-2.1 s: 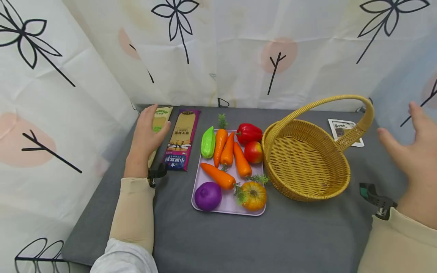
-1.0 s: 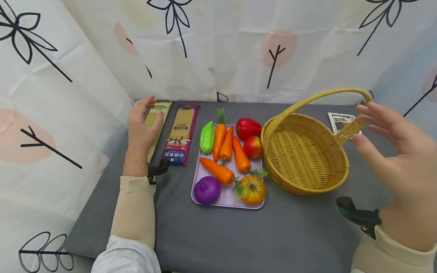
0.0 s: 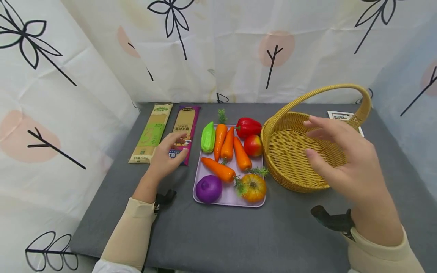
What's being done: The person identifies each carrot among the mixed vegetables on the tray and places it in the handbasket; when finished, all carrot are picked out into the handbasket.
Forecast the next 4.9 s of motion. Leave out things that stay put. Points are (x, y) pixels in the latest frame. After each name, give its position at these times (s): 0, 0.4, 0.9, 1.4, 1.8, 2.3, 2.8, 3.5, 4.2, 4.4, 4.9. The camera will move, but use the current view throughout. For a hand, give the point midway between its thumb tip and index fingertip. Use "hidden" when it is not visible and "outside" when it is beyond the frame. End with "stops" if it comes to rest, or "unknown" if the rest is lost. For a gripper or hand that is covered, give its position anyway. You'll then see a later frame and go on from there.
orange carrot with green top: (220, 171) (220, 171) (220, 171) (220, 171) (220, 171) (218, 168) (220, 164) (231, 153) (276, 132) (293, 127) (340, 117)
left hand: (185, 142) (191, 150) (195, 158) (196, 161) (199, 163) stops
right hand: (310, 135) (278, 146) (246, 160) (227, 170) (225, 170) (224, 183) (228, 175) (247, 163) (296, 145) (316, 140) (368, 131)

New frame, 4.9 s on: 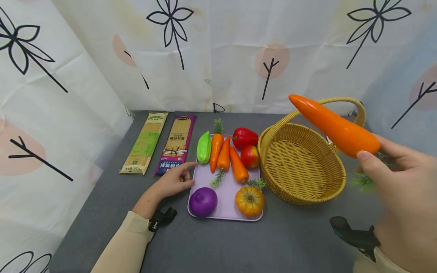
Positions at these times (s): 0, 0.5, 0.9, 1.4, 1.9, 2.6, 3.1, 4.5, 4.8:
orange carrot with green top: (338, 129) (364, 128) (364, 133) (353, 131) (330, 129) (309, 136) (298, 144) (274, 166) (276, 165)
right hand: (365, 142) (391, 138) (394, 141) (374, 136) (351, 138) (324, 144) (307, 153) (281, 182) (283, 175)

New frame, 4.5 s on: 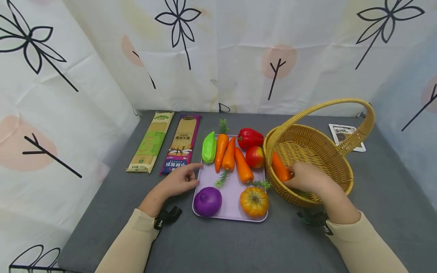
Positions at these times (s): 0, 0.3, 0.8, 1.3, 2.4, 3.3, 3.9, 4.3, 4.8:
orange carrot with green top: (279, 167) (282, 167) (291, 167) stops
orange carrot with green top: (243, 167) (243, 167) (243, 167) (243, 167) (243, 167) (243, 165) (242, 164) (241, 160) (246, 153)
right hand: (286, 184) (288, 176) (300, 158) (290, 161) (243, 173) (243, 176) (244, 176) (246, 168) (256, 164)

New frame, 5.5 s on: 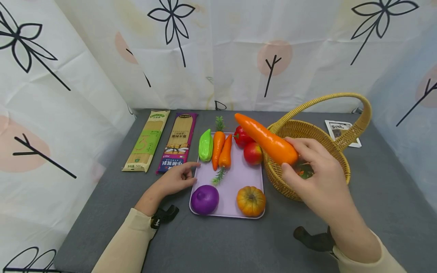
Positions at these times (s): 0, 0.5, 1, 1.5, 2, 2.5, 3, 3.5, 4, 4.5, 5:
orange carrot with green top: (269, 142) (300, 140) (322, 148) (344, 142) (325, 134) (314, 134) (305, 140) (300, 147) (295, 159) (291, 162) (293, 157)
right hand: (284, 154) (318, 150) (346, 154) (367, 145) (342, 138) (328, 138) (318, 142) (311, 150) (304, 163) (305, 165) (311, 151)

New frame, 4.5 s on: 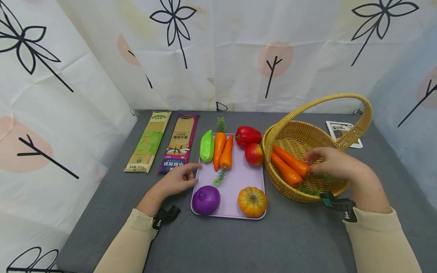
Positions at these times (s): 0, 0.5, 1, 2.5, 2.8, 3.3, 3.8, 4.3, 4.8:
right hand: (306, 166) (312, 152) (316, 151) (218, 145) (215, 151) (223, 156) (225, 155) (224, 166) (226, 167)

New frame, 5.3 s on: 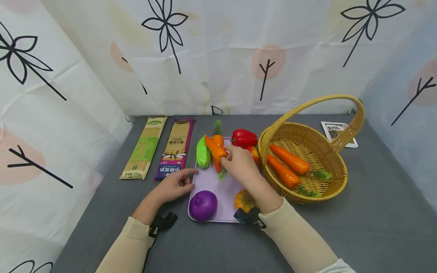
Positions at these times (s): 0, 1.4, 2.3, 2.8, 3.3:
orange carrot with green top: (216, 149) (261, 128) (334, 127) (342, 135) (322, 132)
right hand: (221, 153) (293, 135) (373, 130) (376, 137) (344, 138)

